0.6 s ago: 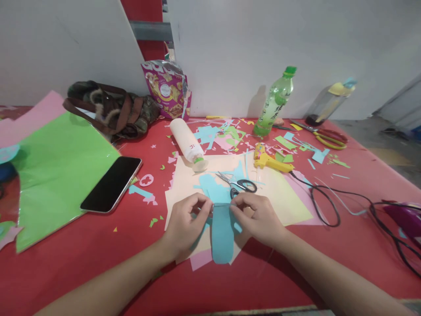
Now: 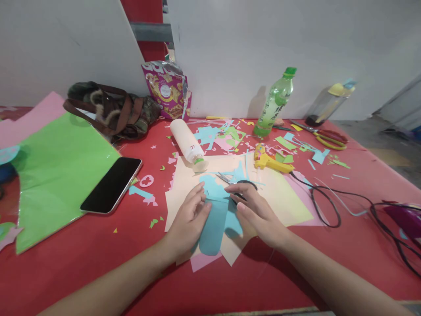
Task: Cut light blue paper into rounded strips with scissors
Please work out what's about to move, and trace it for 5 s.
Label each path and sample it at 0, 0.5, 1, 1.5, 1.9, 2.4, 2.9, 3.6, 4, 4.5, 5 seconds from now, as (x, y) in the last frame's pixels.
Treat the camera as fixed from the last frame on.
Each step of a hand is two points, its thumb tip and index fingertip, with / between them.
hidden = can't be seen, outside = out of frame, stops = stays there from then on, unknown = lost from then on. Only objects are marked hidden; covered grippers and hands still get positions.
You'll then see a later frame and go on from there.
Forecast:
light blue rounded paper strip: (214, 227) (218, 230) (220, 235) (218, 234) (227, 193) (255, 206) (230, 226) (241, 232) (241, 231) (233, 228) (234, 224)
light blue rounded paper strip: (214, 227) (218, 230) (220, 235) (218, 233) (223, 228) (218, 223) (214, 226) (227, 236) (227, 236) (225, 235) (224, 229)
left hand: (211, 201)/(213, 206) (213, 205)/(219, 204) (220, 207)/(223, 214) (215, 203)/(219, 207) (216, 205)/(218, 214) (213, 203)/(207, 212) (217, 206)/(213, 202) (223, 215)/(222, 216) (216, 207)/(218, 206) (218, 208)/(222, 209) (220, 202)/(225, 209)
right hand: (237, 202)/(229, 192) (246, 206)/(234, 205) (245, 206)/(228, 204) (241, 205)/(226, 201) (236, 197)/(236, 186) (260, 179)/(257, 174) (233, 206)/(230, 203) (230, 206)/(232, 199) (232, 205)/(232, 201) (231, 203)/(236, 205) (232, 199)/(242, 203)

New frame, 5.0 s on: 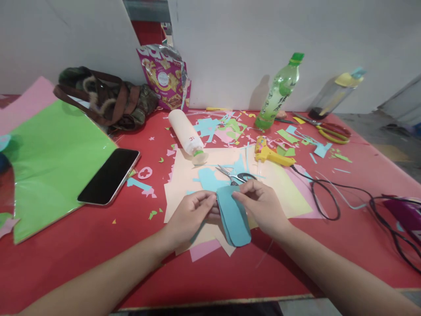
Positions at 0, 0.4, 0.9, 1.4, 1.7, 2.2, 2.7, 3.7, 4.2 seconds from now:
light blue rounded paper strip: (234, 216) (238, 206) (232, 200) (233, 198) (233, 197) (234, 197) (234, 197) (229, 206) (232, 187)
light blue rounded paper strip: (224, 221) (229, 211) hidden hidden hidden hidden hidden (215, 220) (220, 220)
left hand: (220, 194)/(225, 201) (234, 215)/(234, 216) (224, 204)/(222, 207) (223, 201)/(225, 211) (232, 216)/(226, 219) (226, 211)/(227, 222) (224, 205)/(229, 223) (222, 200)/(235, 205) (215, 193)/(233, 215)
right hand: (233, 192)/(242, 195) (243, 183)/(254, 190) (241, 182)/(254, 188) (242, 181)/(255, 188) (244, 180)/(257, 186) (244, 181)/(256, 187) (243, 180)/(257, 187) (238, 185)/(243, 184) (250, 178)/(252, 180)

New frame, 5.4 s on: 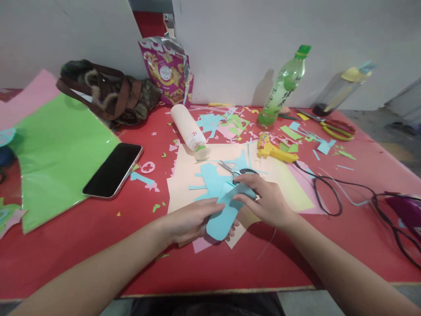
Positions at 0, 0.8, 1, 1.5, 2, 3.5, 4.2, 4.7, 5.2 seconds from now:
light blue rounded paper strip: (228, 211) (227, 204) (228, 198) (224, 182) (224, 179) (226, 178) (227, 179) (231, 180) (231, 181)
left hand: (229, 203)/(235, 210) (228, 207)/(229, 211) (230, 202)/(228, 207) (213, 184)/(210, 184) (209, 179)/(203, 177) (209, 177)/(203, 176) (209, 177)/(203, 177) (212, 182)/(205, 184) (212, 183)/(206, 185)
right hand: (235, 194)/(231, 181) (240, 181)/(245, 185) (243, 177)/(249, 182) (246, 176)/(248, 173) (245, 175)/(247, 173) (247, 173)/(252, 174) (248, 171)/(253, 175) (253, 169)/(252, 171) (255, 168)/(254, 174)

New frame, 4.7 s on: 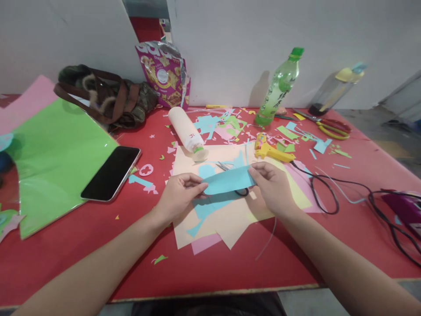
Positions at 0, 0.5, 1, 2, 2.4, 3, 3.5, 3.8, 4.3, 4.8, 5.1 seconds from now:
light blue rounded paper strip: (228, 181) (229, 182) (233, 188) (219, 221) (222, 225) (222, 228) (219, 227) (219, 226) (224, 233) (225, 226) (224, 228)
left hand: (210, 183)/(203, 185) (210, 184)/(204, 186) (223, 203)/(209, 201) (217, 193)/(217, 208) (219, 194)/(224, 206) (218, 194)/(227, 202) (215, 202)/(223, 199) (215, 203)/(223, 200) (219, 203)/(224, 215) (220, 196)/(227, 203) (220, 200)/(222, 213)
right hand: (250, 169)/(249, 171) (252, 168)/(251, 174) (250, 168)/(249, 175) (230, 195)/(226, 194) (228, 195)/(221, 196) (235, 198)/(220, 198) (227, 198)/(236, 204) (231, 195)/(231, 198) (231, 201)/(226, 204) (230, 206)/(221, 201) (232, 200)/(230, 200)

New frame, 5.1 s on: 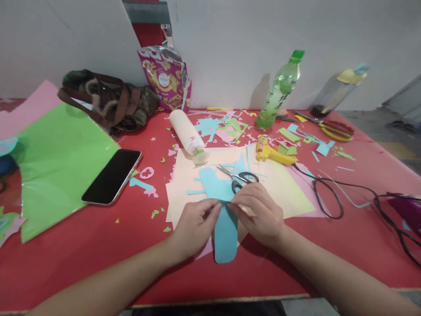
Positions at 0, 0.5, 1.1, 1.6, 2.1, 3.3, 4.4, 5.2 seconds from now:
left hand: (221, 204)/(223, 218) (221, 207)/(226, 218) (223, 206)/(225, 219) (221, 204)/(222, 220) (221, 201)/(230, 208) (218, 198)/(222, 213) (223, 209)/(233, 214) (219, 200)/(226, 214)
right hand: (233, 204)/(231, 205) (233, 203)/(229, 206) (232, 205)/(224, 199) (232, 207)/(221, 202) (231, 211)/(219, 203) (235, 205)/(228, 198) (227, 207)/(229, 208) (236, 202)/(234, 205)

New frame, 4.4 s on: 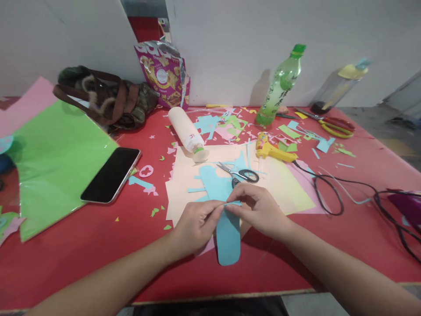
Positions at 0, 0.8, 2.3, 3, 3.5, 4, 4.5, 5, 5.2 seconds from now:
left hand: (223, 206)/(233, 212) (219, 198)/(226, 211) (220, 208)/(233, 213) (220, 202)/(225, 215) (222, 206)/(220, 224) (219, 203)/(223, 214) (219, 204)/(222, 216) (214, 197)/(216, 214) (223, 203)/(223, 211)
right hand: (227, 205)/(229, 205) (237, 199)/(234, 203) (227, 203)/(229, 204) (229, 199)/(230, 205) (226, 205)/(228, 209) (229, 201)/(232, 206) stops

